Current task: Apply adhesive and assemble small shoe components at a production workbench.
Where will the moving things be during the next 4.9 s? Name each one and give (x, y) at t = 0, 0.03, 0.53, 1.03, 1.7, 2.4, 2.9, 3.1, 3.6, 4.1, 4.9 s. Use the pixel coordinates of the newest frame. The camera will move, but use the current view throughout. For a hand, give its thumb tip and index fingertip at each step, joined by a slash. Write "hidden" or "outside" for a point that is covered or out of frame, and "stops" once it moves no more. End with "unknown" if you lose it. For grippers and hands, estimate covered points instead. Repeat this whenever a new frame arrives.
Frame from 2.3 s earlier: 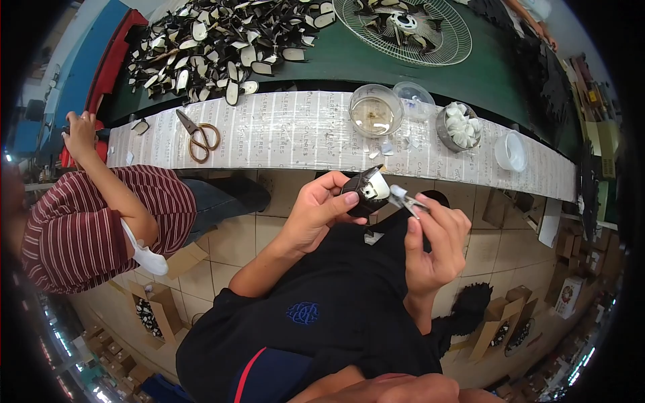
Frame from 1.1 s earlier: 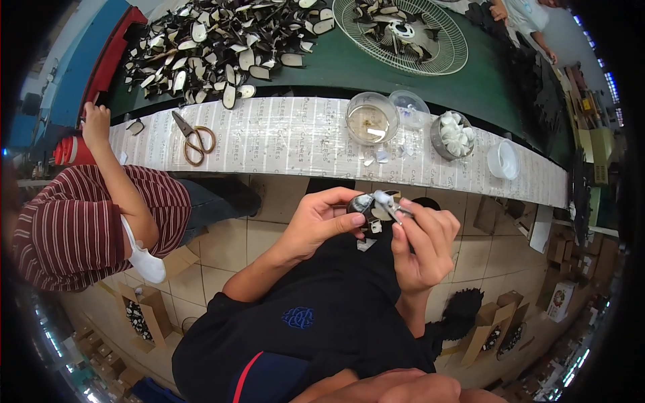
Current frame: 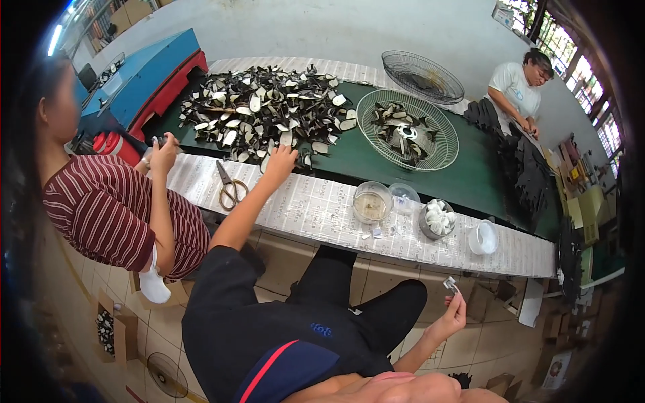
metal clip with white swab: (453, 286) (450, 285) (415, 266) (386, 237) (386, 260) (378, 261) (386, 258) (424, 277) (422, 298) (369, 275) (379, 292)
black and cream shoe piece: hidden hidden (310, 203) (334, 222) (373, 258) (371, 253) (365, 259) (363, 265) (350, 269) (371, 270) (364, 263)
left hand: (294, 164)/(295, 154) (294, 164)/(293, 155) (309, 224)/(304, 215) (325, 226)/(328, 209) (362, 262)/(369, 252) (358, 258)/(362, 248) (357, 258)/(363, 251) (359, 267)/(358, 259) (346, 265)/(347, 258) (363, 269)/(362, 263) (355, 262)/(358, 252)
right hand: (459, 297)/(457, 290) (457, 295)/(455, 289) (426, 270)/(423, 266) (401, 242)/(395, 236) (387, 272)/(394, 262) (386, 268)/(391, 261) (389, 270)/(396, 261) (423, 292)/(428, 279) (430, 316)/(433, 298) (372, 290)/(375, 284) (384, 303)/(387, 295)

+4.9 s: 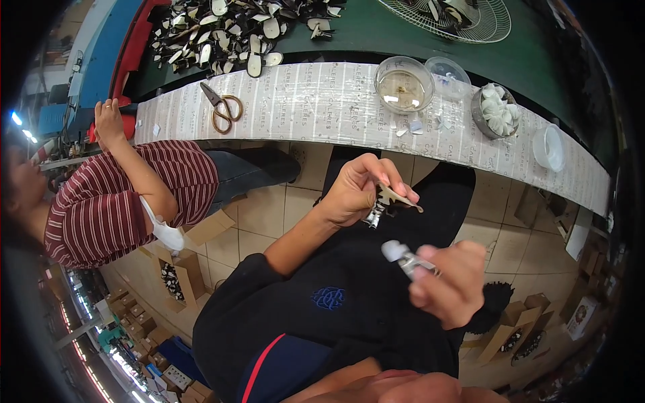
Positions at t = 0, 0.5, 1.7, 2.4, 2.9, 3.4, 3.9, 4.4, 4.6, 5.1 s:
metal clip with white swab: (408, 261) (456, 212) (455, 189) (479, 201) (445, 204) (469, 205) (474, 199) (497, 205) (467, 206) (499, 209)
black and cream shoe piece: (390, 199) (420, 190) (421, 195) (422, 194) (419, 183) (418, 182) (419, 184) (422, 187) (422, 188) (439, 182)
left hand: (376, 198)/(381, 181) (404, 210)/(405, 189) (404, 216)/(403, 193) (406, 215)/(404, 193) (403, 195)/(401, 184) (403, 197)/(401, 184) (404, 198)/(402, 185) (405, 199)/(402, 189) (406, 199)/(403, 189) (423, 199)/(422, 179)
right hand: (414, 280)/(419, 271) (452, 230)/(470, 230) (449, 205)/(465, 206) (473, 218)/(486, 220) (441, 218)/(457, 217) (467, 219)/(482, 220) (469, 214)/(483, 215) (493, 218)/(507, 220) (469, 219)/(482, 220) (502, 222)/(512, 224)

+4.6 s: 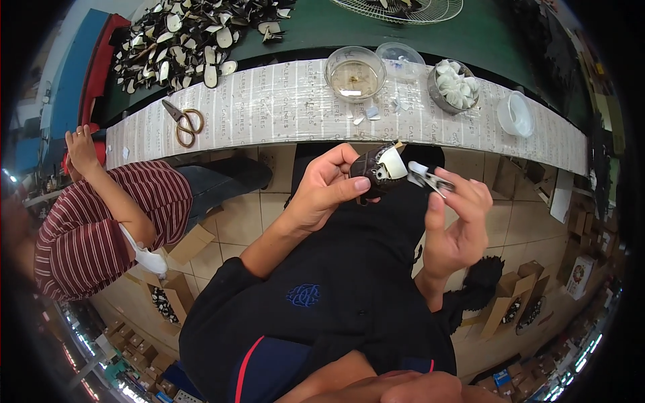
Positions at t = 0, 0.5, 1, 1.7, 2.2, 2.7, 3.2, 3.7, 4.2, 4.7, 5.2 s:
metal clip with white swab: (429, 178) (467, 177) (476, 184) (419, 153) (424, 151) (415, 159) (429, 149) (393, 153) (381, 152) (365, 165) (357, 165)
black and cream shoe piece: (381, 167) (397, 159) hidden hidden hidden hidden hidden hidden hidden hidden hidden
black and cream shoe piece: (269, 28) (269, 28) (267, 31) (264, 35) (259, 27) (304, 140) (356, 164) (329, 151) (338, 143) (340, 147) (352, 151)
left hand: (366, 181)/(362, 172) (383, 178)/(380, 159) (291, 17)/(275, 4) (268, 40)/(262, 38) (247, 30)/(255, 26) (294, 129)/(298, 129) (352, 166)/(362, 152) (308, 140)/(330, 129) (321, 151)/(334, 131) (319, 147)/(340, 130) (332, 156)/(348, 140)
right hand: (435, 190)/(448, 189) (472, 190)/(482, 190) (490, 201)/(490, 201) (435, 164)/(429, 162) (438, 159)/(431, 157) (429, 165)/(421, 165) (439, 159)/(431, 157) (409, 158)/(405, 155) (403, 156)/(398, 153) (382, 172)/(382, 166) (371, 175)/(377, 165)

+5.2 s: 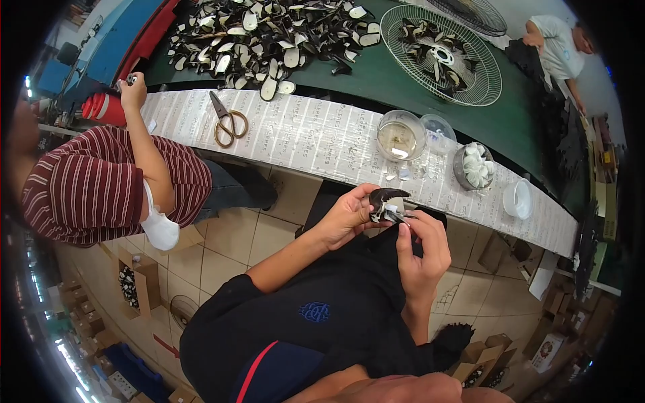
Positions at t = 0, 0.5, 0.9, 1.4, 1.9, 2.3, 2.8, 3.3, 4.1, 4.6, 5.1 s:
metal clip with white swab: (396, 216) (411, 216) (406, 206) (423, 224) (419, 235) (418, 235) (429, 235) (422, 244) (425, 229) (438, 221) (444, 222)
black and cream shoe piece: (387, 203) (399, 202) (379, 192) (391, 198) (404, 220) (407, 222) stops
left hand: (372, 203)/(384, 191) (382, 204)/(392, 191) (362, 194)/(371, 184) (373, 198)/(387, 187) (391, 223)/(400, 209) (394, 227)/(401, 210) (394, 221)/(399, 206) (394, 220)/(401, 206) (399, 224)/(398, 216) stops
right hand: (404, 227)/(413, 220) (419, 224)/(421, 220) (418, 215)/(420, 209) (433, 236)/(439, 232) (418, 247)/(429, 241) (416, 247)/(427, 241) (428, 246)/(441, 242) (417, 256)/(431, 249) (423, 241)/(434, 242) (431, 234)/(441, 236) (437, 234)/(447, 236)

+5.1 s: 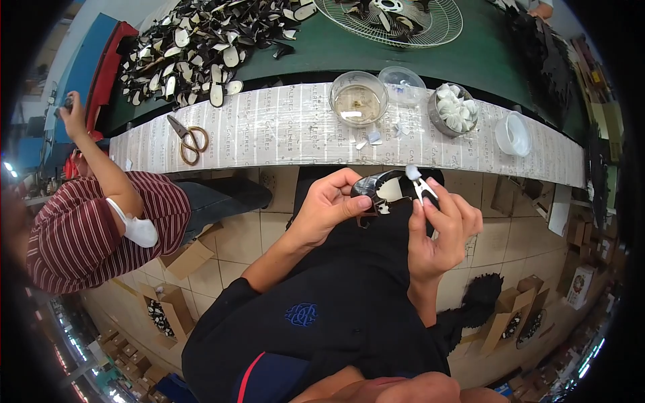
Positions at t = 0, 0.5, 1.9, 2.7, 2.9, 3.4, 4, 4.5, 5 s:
metal clip with white swab: (420, 185) (435, 198) (417, 204) (411, 202) (402, 201) (416, 199) (417, 195) (438, 186) (420, 187)
left hand: (366, 199)/(366, 191) (364, 198)/(369, 195) (364, 189)/(369, 191) (366, 187)/(367, 191) (366, 187)/(368, 191) (363, 184)/(369, 187) (366, 181)/(368, 189) stops
right hand: (416, 202)/(427, 202) (436, 214)/(447, 213) (422, 219)/(436, 217) (410, 216)/(424, 214) (401, 216)/(414, 213) (415, 212)/(429, 211) (416, 209)/(428, 208) (440, 198)/(449, 199) (423, 200)/(433, 201)

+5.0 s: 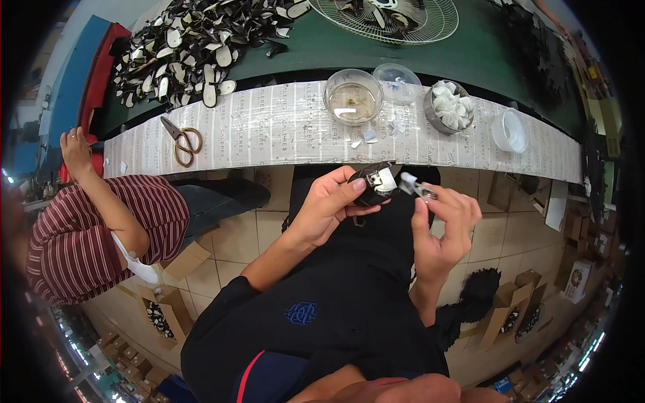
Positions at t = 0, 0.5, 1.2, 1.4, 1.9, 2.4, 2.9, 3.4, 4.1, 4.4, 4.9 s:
metal clip with white swab: (416, 187) (399, 195) (409, 194) (419, 190) (422, 186) (454, 192) (452, 207) (417, 205) (389, 135) (435, 108) (451, 162)
black and cream shoe piece: (375, 182) (373, 184) (374, 185) (373, 185) (371, 184) (391, 162) hidden hidden hidden hidden hidden
black and cream shoe piece: hidden hidden hidden hidden hidden hidden hidden hidden (278, 53) (274, 72) (343, 197)
right hand: (420, 200)/(430, 201) (401, 208)/(413, 207) (411, 206)/(421, 207) (423, 203)/(431, 203) (426, 200)/(434, 201) (467, 200)/(465, 200) (468, 214)/(462, 214) (431, 209)/(426, 212) (410, 136)/(404, 135) (465, 115)/(458, 116) (470, 168)/(464, 169)

